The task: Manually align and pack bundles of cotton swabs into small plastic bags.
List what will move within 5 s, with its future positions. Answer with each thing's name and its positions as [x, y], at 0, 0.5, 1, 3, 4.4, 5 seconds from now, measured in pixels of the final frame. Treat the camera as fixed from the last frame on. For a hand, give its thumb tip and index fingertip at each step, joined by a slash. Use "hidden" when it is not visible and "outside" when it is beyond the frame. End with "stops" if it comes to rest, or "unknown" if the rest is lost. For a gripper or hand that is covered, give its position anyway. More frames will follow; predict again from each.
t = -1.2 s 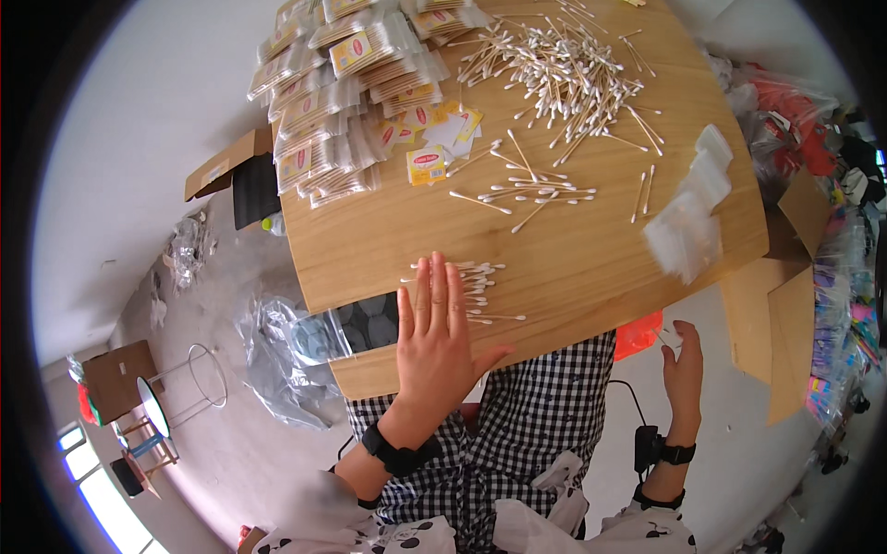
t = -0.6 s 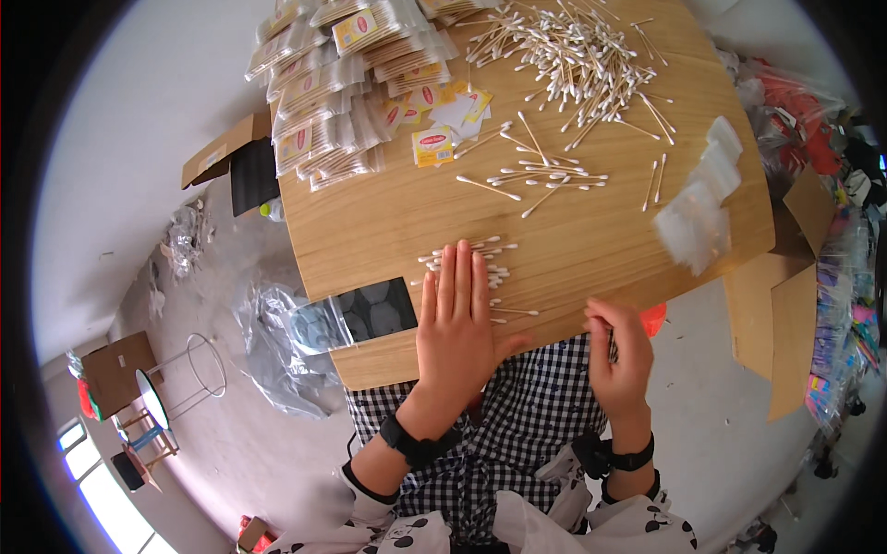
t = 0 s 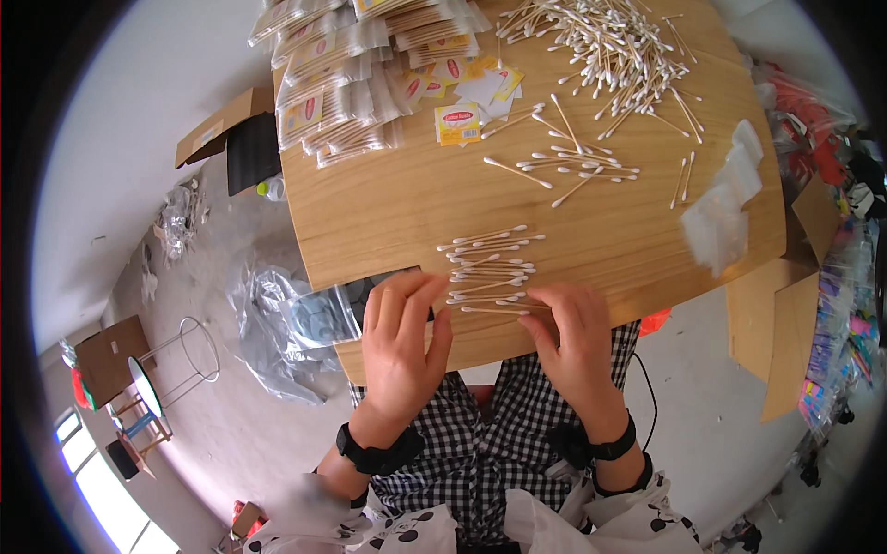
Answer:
left hand: [437, 308]/[438, 273] [468, 290]/[465, 282] [464, 329]/[465, 324] [437, 295]/[411, 224] [413, 273]/[401, 197] [456, 365]/[454, 327]
right hand: [528, 318]/[536, 292] [550, 309]/[550, 296] [564, 302]/[559, 292] [551, 275]/[566, 222] [603, 254]/[561, 189] [553, 314]/[551, 303]

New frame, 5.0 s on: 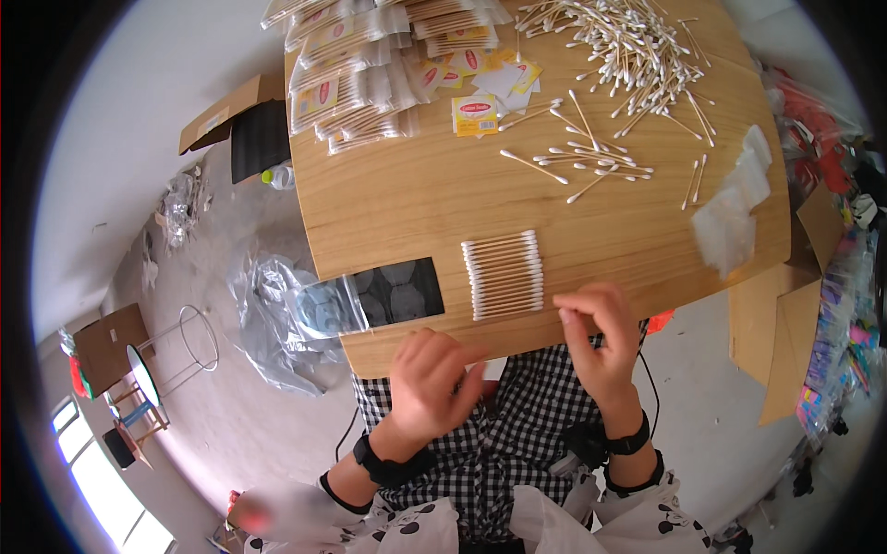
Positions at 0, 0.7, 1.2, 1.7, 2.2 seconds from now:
left hand: [463, 360]/[462, 321] [539, 362]/[507, 289] [546, 343]/[470, 253] [538, 405]/[489, 332] [546, 341]/[488, 247]

